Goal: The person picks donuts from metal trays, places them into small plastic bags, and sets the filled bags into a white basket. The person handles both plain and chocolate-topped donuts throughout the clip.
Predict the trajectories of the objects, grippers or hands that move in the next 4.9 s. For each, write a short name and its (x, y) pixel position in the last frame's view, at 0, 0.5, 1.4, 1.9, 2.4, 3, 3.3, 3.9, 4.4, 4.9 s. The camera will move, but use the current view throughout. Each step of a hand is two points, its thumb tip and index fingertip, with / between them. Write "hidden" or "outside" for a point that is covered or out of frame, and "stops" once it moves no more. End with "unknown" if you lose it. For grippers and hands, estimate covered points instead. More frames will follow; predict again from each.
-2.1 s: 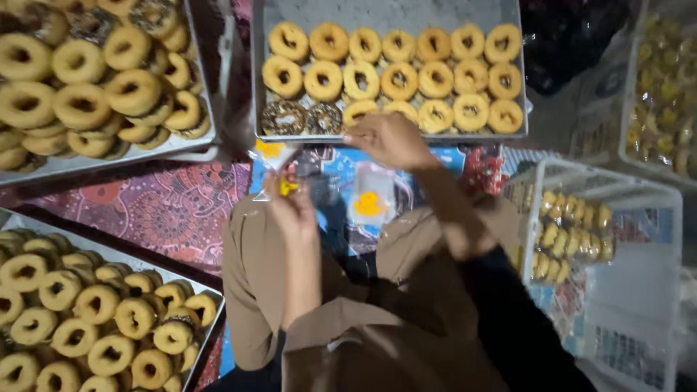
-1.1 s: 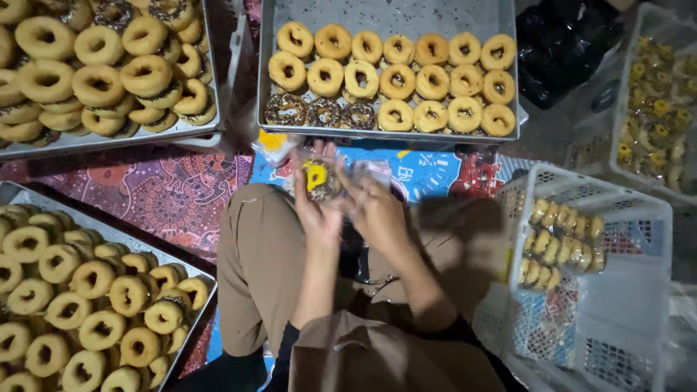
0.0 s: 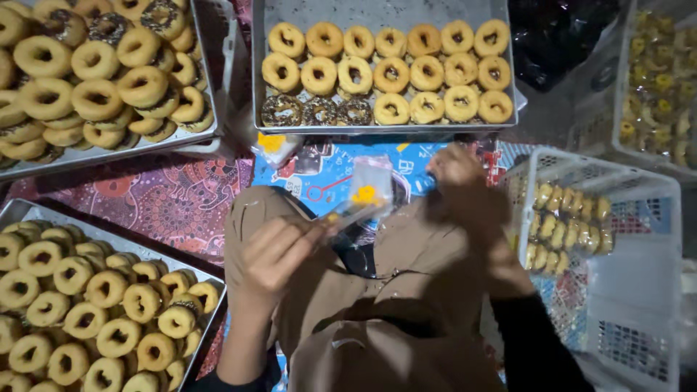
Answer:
chocolate-topped donut: (335, 221) hidden hidden (351, 203) hidden hidden hidden (302, 225) (314, 205) (325, 187)
small clear plastic bag with yellow logo: (346, 216) (345, 214) (358, 206) (357, 199) (373, 222) (367, 214) (379, 219) (302, 227) (309, 168) (325, 187)
left hand: (322, 245)/(320, 229) (333, 238)/(330, 223) (345, 230)/(339, 224) (345, 235)/(343, 228) (354, 240)/(353, 228) (362, 240)/(354, 232) (363, 237)/(360, 223) (283, 220)/(281, 228) (326, 179)/(310, 171) (367, 192)/(358, 172)
right hand: (409, 175)/(410, 167) (366, 219)/(361, 207) (372, 226)/(372, 216) (385, 234)/(374, 221) (413, 187)/(409, 177) (394, 249)/(377, 231) (399, 213)/(399, 196) (318, 218)/(317, 224) (367, 183)/(368, 186) (369, 219)/(370, 195)

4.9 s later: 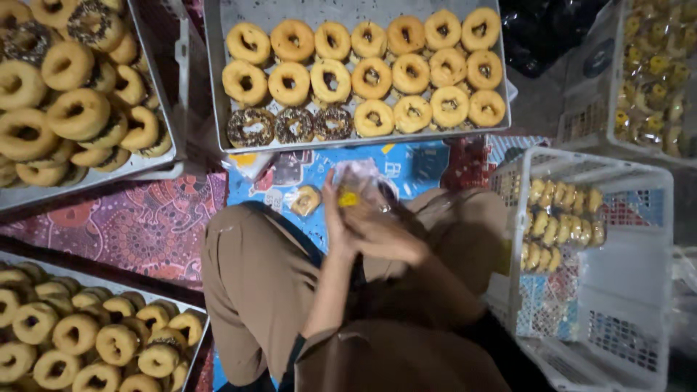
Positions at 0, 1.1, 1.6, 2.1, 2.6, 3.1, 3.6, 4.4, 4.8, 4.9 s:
chocolate-topped donut: (374, 119) (301, 191) (378, 217) (315, 247) (274, 252) (294, 227) (311, 194) stops
small clear plastic bag with yellow logo: (353, 194) (290, 189) (380, 231) (313, 252) (277, 258) (294, 229) (311, 194) stops
small clear plastic bag with yellow logo: hidden hidden hidden hidden (355, 194) (355, 194) (352, 193) (364, 192) (331, 195) (328, 190)
left hand: (352, 198)/(341, 177) (304, 189)/(279, 147) (360, 229)/(350, 222) (298, 201)/(300, 197) (261, 262)/(260, 265) (277, 226)/(273, 229) (321, 187)/(291, 177) (351, 175)/(348, 169) (298, 181)/(305, 178) (295, 182)/(305, 177)
right hand: (355, 229)/(355, 203) (330, 216)/(334, 180) (386, 210)/(379, 208) (391, 200)/(389, 173) (302, 267)/(304, 248) (329, 208)/(334, 200) (356, 195)/(355, 197) (406, 218)/(409, 203) (385, 114)/(424, 114) (389, 113)/(421, 98)

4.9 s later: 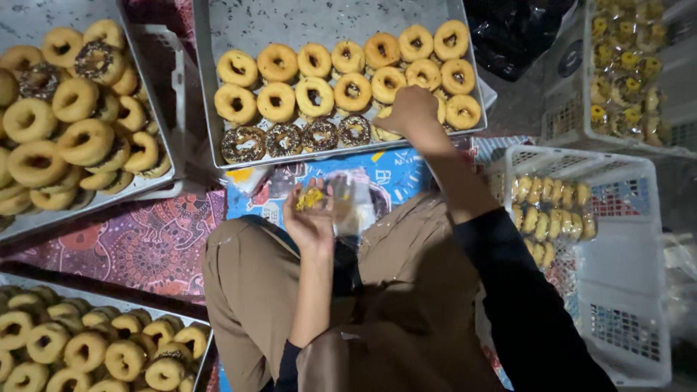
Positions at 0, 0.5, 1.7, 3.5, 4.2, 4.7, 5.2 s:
chocolate-topped donut: (390, 122) (392, 132) (372, 253) (504, 234) (576, 255) hidden hidden
small clear plastic bag with yellow logo: (321, 200) (316, 202) (372, 228) (476, 236) (561, 255) hidden hidden
left hand: (289, 195)/(299, 189) (284, 194)/(300, 180) (362, 248)/(357, 239) (421, 261)/(419, 223) (329, 237)/(339, 231) (308, 246)/(313, 238) (360, 237)/(350, 212)
right hand: (375, 124)/(405, 107) (390, 133)/(407, 123) (388, 230)/(380, 221) (445, 265)/(445, 257) (546, 245)/(570, 238) (558, 205)/(572, 192) (338, 186)/(332, 175)

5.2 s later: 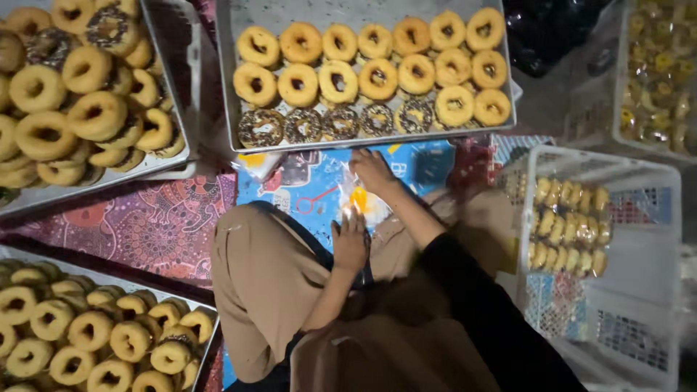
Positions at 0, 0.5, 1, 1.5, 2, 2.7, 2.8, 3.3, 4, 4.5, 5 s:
chocolate-topped donut: (454, 106) (454, 106) (451, 104) (379, 230) (355, 209) (402, 295) (409, 298) (380, 240) (284, 249) (301, 222) (316, 197)
small clear plastic bag with yellow logo: (360, 194) (388, 194) (343, 186) (333, 191) (351, 205) (402, 280) (408, 285) (378, 241) (284, 250) (301, 223) (316, 197)
left hand: (371, 230)/(363, 204) (395, 196)/(397, 183) (310, 171)/(312, 165) (307, 183)/(320, 169) (324, 192)/(323, 177) (391, 269)/(387, 241) (390, 268)/(396, 235) (365, 257)/(367, 245) (268, 259)/(267, 260) (351, 178)/(330, 162) (336, 162)/(345, 162)
right hand: (352, 177)/(347, 165) (396, 212)/(384, 197) (429, 104)/(463, 98) (375, 244)/(394, 206) (354, 207)/(354, 198) (421, 230)/(414, 210) (424, 231)/(416, 214) (394, 249)/(397, 236) (302, 237)/(306, 247) (360, 192)/(360, 192) (425, 154)/(420, 151)

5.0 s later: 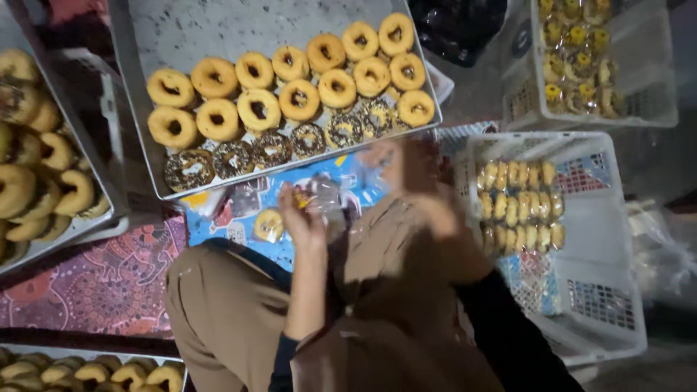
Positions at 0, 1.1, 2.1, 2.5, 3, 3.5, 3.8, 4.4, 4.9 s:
chocolate-topped donut: (416, 109) (234, 230) (259, 288) (250, 242) (236, 271) (247, 246) (266, 219) (261, 229) (261, 229)
small clear plastic bag with yellow logo: (317, 201) (245, 217) (291, 249) (251, 228) (238, 253) (250, 246) (267, 219) (261, 229) (261, 229)
small clear plastic bag with yellow logo: hidden hidden hidden hidden hidden (313, 209) (310, 213) (333, 207) (200, 260)
left hand: (285, 184)/(294, 183) (233, 222)/(236, 178) (277, 273)/(270, 266) (225, 218)/(225, 215) (209, 226)/(211, 231) (233, 249)/(234, 252) (261, 214)/(241, 207) (355, 218)/(355, 201) (160, 265)/(167, 259)
right hand: (366, 162)/(362, 159) (294, 214)/(282, 194) (335, 228)/(334, 222) (265, 218)/(265, 207) (249, 219)/(252, 225) (289, 237)/(287, 239) (312, 211)/(314, 198) (342, 230)/(333, 221) (170, 142)/(206, 119)

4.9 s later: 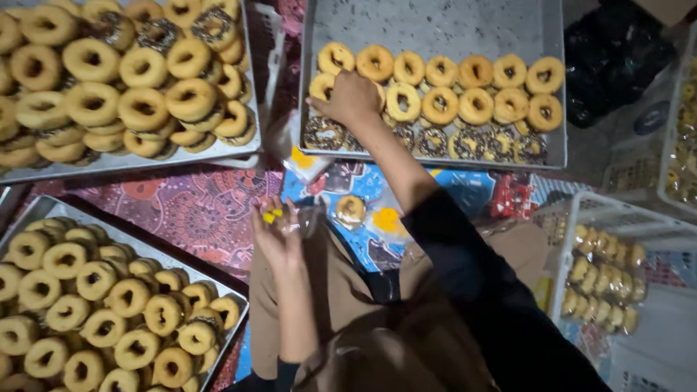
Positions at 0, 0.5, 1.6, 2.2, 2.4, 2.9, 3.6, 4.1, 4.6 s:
chocolate-topped donut: (350, 210) (350, 210) (350, 210) (350, 210) (350, 210) hidden hidden (320, 284) hidden
chocolate-topped donut: (326, 90) (368, 227) (427, 242) (396, 229) (406, 237) (344, 224) (361, 205) (321, 269) (584, 321)
small clear plastic bag with yellow logo: (350, 210) (350, 210) (350, 210) (350, 210) (350, 210) hidden hidden (320, 284) hidden
small clear plastic bag with yellow logo: (289, 218) (322, 204) (426, 248) (394, 230) (405, 239) (346, 220) (361, 205) (320, 269) (577, 319)
left hand: (251, 210)/(259, 207) (294, 198)/(307, 187) (415, 245)/(413, 235) (390, 265)/(389, 263) (394, 258)/(387, 252) (332, 192)/(329, 191) (362, 188)/(334, 190) (339, 312)/(298, 242) (446, 326)/(428, 241)
right hand: (308, 107)/(342, 98) (368, 244)/(387, 206) (431, 239)/(427, 227) (418, 261)/(416, 251) (395, 259)/(399, 251) (360, 198)/(358, 197) (354, 195)/(369, 201) (313, 314)/(317, 252) (539, 321)/(560, 322)

